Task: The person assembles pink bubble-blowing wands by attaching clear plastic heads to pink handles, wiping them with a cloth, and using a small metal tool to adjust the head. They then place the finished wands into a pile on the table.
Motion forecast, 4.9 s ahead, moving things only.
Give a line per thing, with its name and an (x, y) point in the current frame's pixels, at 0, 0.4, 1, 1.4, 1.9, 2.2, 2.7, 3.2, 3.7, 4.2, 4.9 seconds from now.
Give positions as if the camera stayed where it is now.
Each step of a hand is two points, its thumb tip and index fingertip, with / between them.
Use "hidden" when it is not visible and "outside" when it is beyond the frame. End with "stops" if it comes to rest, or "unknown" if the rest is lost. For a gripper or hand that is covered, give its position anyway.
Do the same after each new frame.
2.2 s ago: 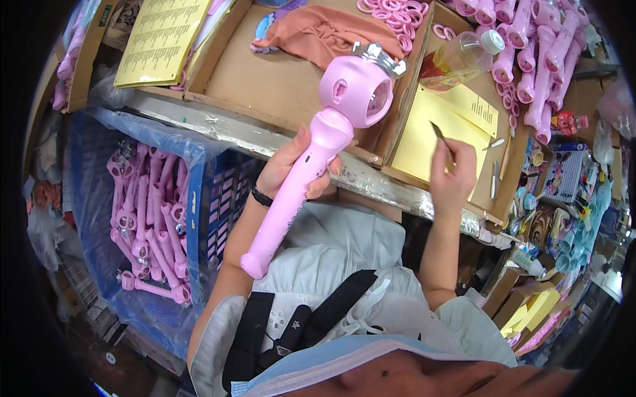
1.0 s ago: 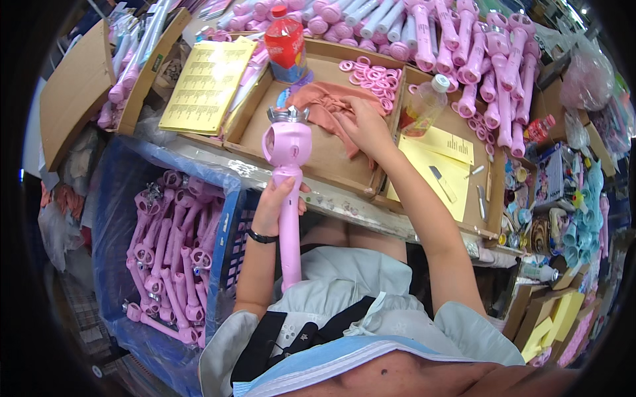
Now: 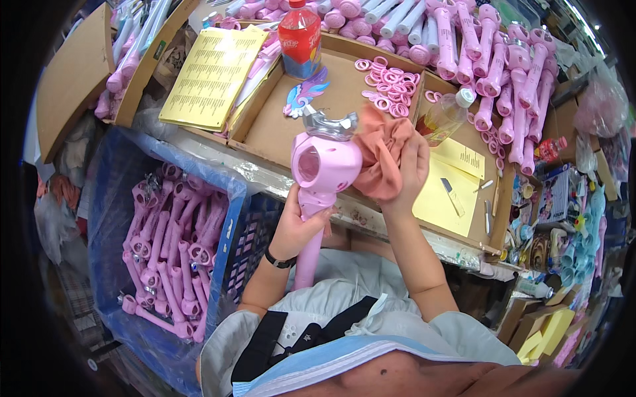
pink wand with silver crown: (317, 201) (326, 205) (337, 200) (328, 203) (324, 195) (321, 195) (323, 197) (315, 195) (299, 192) (321, 210) (328, 209)
orange cloth: (383, 154) (377, 182) (392, 172) (384, 176) (346, 204) (329, 209) (325, 167) (370, 147) (365, 127) stops
small metal knife: (453, 198) (453, 198) (453, 198) (453, 198) (453, 198) (453, 198) (453, 198) (453, 198) (451, 193) (451, 193) (368, 194)
left hand: (328, 213)/(316, 180) (336, 215)/(327, 184) (327, 203)/(332, 179) (323, 196)/(327, 168) (302, 170)/(334, 160) (295, 172)/(333, 163) (310, 175)/(337, 177) (288, 170)/(331, 175) (262, 164)/(317, 170) (306, 205)/(332, 197) (326, 208)/(331, 196)
right hand: (406, 143)/(398, 136) (385, 161)/(376, 148) (382, 138)/(366, 134) (370, 144)/(364, 126) (339, 179)/(364, 149) (329, 190)/(366, 150) (341, 142)/(336, 120) (389, 105)/(389, 84) (445, 191)/(455, 183) (450, 199)/(453, 195) (367, 202)/(371, 200)

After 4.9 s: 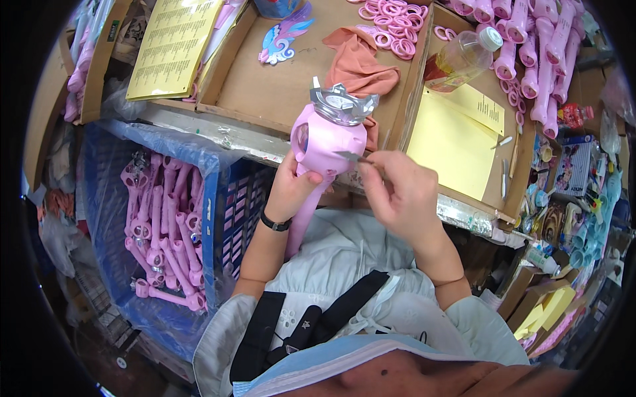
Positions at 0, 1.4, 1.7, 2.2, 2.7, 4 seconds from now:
small metal knife: (366, 161) (372, 147) (370, 148) (370, 133) (367, 121) (373, 128)
right hand: (365, 169)/(370, 166) (367, 156)/(371, 153) (370, 154)/(373, 152) (370, 141)/(375, 139) (370, 136)/(374, 135) (378, 139)/(379, 140)

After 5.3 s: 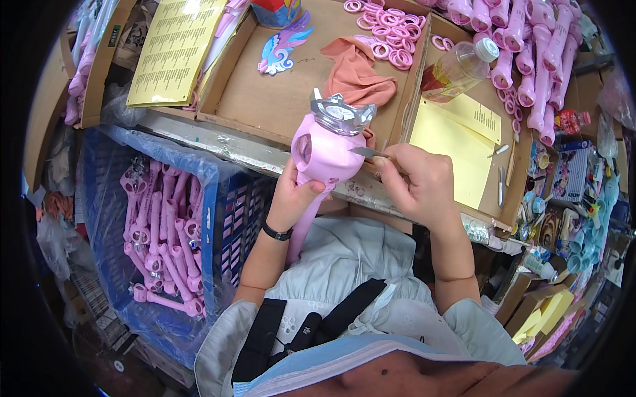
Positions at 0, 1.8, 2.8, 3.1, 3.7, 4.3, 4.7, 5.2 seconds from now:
right hand: (383, 159)/(387, 162) (385, 157)/(389, 159) (378, 150)/(375, 138) (378, 154)/(373, 144) stops

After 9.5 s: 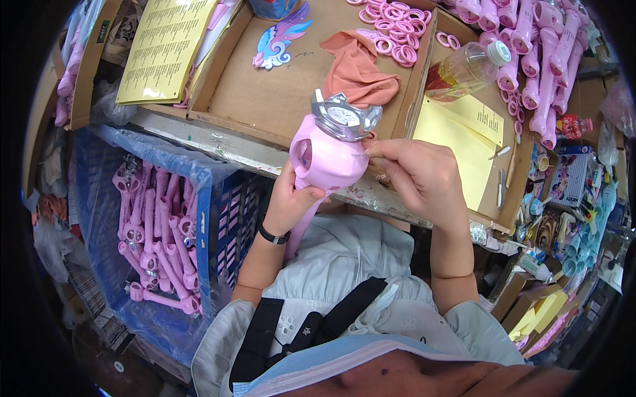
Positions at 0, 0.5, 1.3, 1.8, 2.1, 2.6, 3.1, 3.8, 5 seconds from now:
pink wand with silver crown: (321, 182) (321, 182) (321, 183) (321, 183) (321, 183) (320, 182) (316, 180) (295, 168) (333, 235)
orange cloth: (359, 72) (359, 72) (359, 72) (359, 72) (359, 72) (359, 72) (359, 72) (348, 110) (356, 109)
small metal knife: (371, 154) (371, 154) (372, 156) (371, 157) (371, 156) (371, 154) (451, 136) (455, 155) (455, 155)
left hand: (322, 193)/(316, 151) (323, 193)/(317, 151) (323, 194)/(316, 153) (322, 195)/(316, 152) (323, 194)/(317, 153) (323, 194)/(316, 151) (314, 189)/(314, 154) (299, 171)/(292, 143) (369, 246)/(324, 176)
right hand: (383, 163)/(376, 151) (384, 164)/(377, 151) (383, 164)/(377, 151) (383, 165)/(377, 152) (384, 164)/(377, 151) (386, 162)/(378, 151) (447, 148)/(445, 136) (363, 121)/(356, 105) (416, 202)/(379, 189)

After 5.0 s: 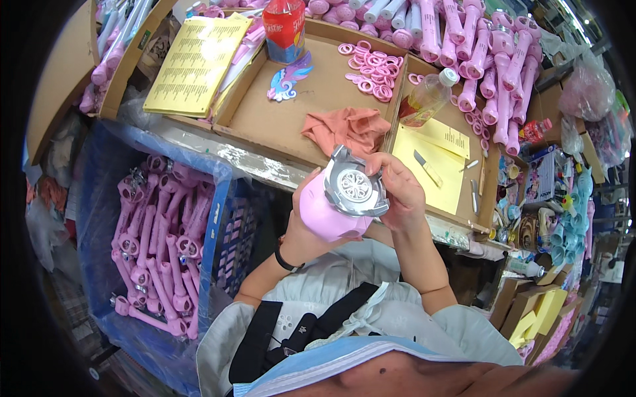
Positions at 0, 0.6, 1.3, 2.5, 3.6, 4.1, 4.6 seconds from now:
pink wand with silver crown: (332, 214) (338, 223) (296, 201) (315, 230) (260, 195) (324, 147) (321, 157)
small wooden brush: (481, 176) (481, 176) hidden (358, 224) (259, 121) stops
left hand: (361, 237)/(324, 171) (365, 240)/(323, 178) (322, 223)/(304, 195) (331, 242)/(307, 193) (288, 210)/(265, 172) (342, 180)/(341, 160) (313, 173)/(336, 158)
right hand: (392, 172)/(366, 169) (383, 229)/(368, 192) (464, 159)/(464, 155) (385, 223)/(374, 221) (320, 197)/(317, 173) (330, 242)/(345, 216) (344, 263)/(336, 237)

